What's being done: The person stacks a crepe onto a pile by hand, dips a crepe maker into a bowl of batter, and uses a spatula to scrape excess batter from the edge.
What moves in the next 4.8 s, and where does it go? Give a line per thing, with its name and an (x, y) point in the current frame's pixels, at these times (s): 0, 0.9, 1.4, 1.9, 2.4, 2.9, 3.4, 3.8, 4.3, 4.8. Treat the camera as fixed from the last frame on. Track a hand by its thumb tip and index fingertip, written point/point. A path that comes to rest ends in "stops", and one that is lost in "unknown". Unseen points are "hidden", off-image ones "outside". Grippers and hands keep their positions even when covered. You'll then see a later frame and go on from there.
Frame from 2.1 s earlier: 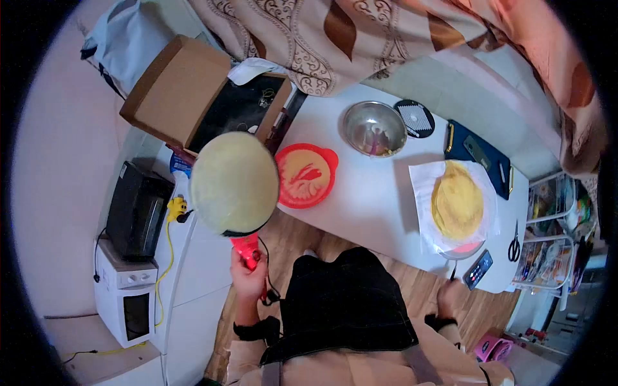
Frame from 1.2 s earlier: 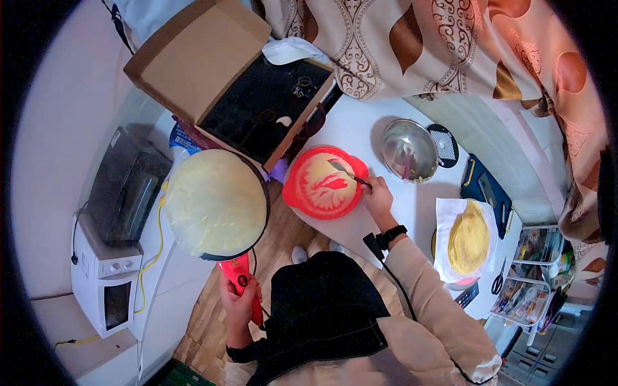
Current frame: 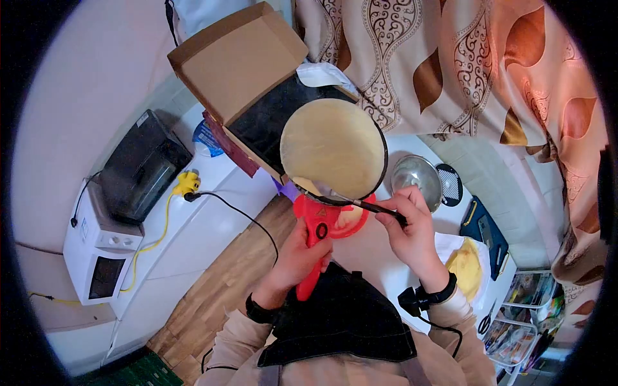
electric crepe maker with red handle: (331, 164) (313, 165) (330, 160) (328, 166) (322, 157) (320, 151) (314, 150) (306, 142) (252, 148) (230, 189)
metal spatula with dark handle: (356, 202) (416, 184) (364, 216) (364, 214) (360, 217) (368, 215) (366, 219) (381, 213) (376, 201) (359, 213)
left hand: (332, 236)/(329, 215) (311, 244)/(308, 223) (329, 248)/(320, 217) (328, 256)/(321, 225) (325, 251)/(316, 221) (327, 252)/(316, 219) (322, 251)/(312, 222) (313, 250)/(305, 222) (285, 253)/(269, 224) (268, 269)/(254, 250)
right hand: (383, 214)/(385, 203) (428, 202)/(433, 195) (399, 233)/(404, 219) (394, 231)/(399, 219) (390, 234)/(394, 220) (399, 228)/(404, 217) (398, 231)/(401, 221) (408, 227)/(414, 218) (394, 210)/(395, 204) (372, 223)/(375, 219)

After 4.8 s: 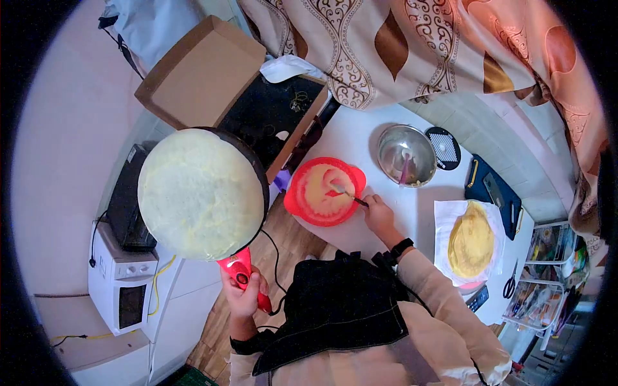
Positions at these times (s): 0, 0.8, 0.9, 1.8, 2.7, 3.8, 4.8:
electric crepe maker with red handle: (207, 203) (245, 201) (251, 202) (230, 212) (215, 210) (220, 206) (229, 180)
metal spatula with dark handle: (351, 196) (350, 163) (326, 163) (331, 193) (360, 171) (348, 196) (309, 169)
left hand: (256, 270)/(239, 254) (278, 274)/(262, 254) (283, 279)/(267, 254) (277, 293)/(256, 267) (268, 283)/(247, 263) (261, 269)/(244, 253) (274, 259)/(255, 234)
right hand: (366, 203)/(368, 199) (382, 193)/(387, 182) (368, 194)/(373, 178) (380, 225)/(385, 211) (382, 193)/(385, 181) (367, 205)/(369, 200) (349, 204)/(353, 189)

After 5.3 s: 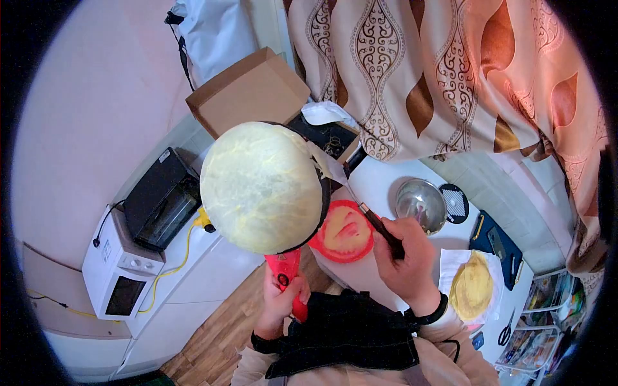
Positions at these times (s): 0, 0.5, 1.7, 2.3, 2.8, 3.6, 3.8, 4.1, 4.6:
electric crepe maker with red handle: (266, 196) (258, 197) (248, 210) (267, 204) (265, 186) (250, 182) (248, 182) (243, 182) (240, 182)
metal spatula with dark handle: (355, 199) (343, 202) (361, 235) (371, 225) (347, 185) (334, 189) (334, 189) (328, 194) (328, 187)
left hand: (300, 275)/(287, 250) (298, 273)/(284, 249) (289, 275)/(276, 264) (297, 268)/(286, 254) (307, 257)/(296, 241) (304, 254)/(291, 239) stops
right hand: (376, 236)/(384, 219) (372, 237)/(378, 224) (373, 242)/(374, 235) (385, 240)/(385, 235) (370, 221)/(377, 210) (355, 230)/(363, 214) (355, 233)/(366, 216) (352, 232)/(358, 219) (353, 232)/(365, 217)

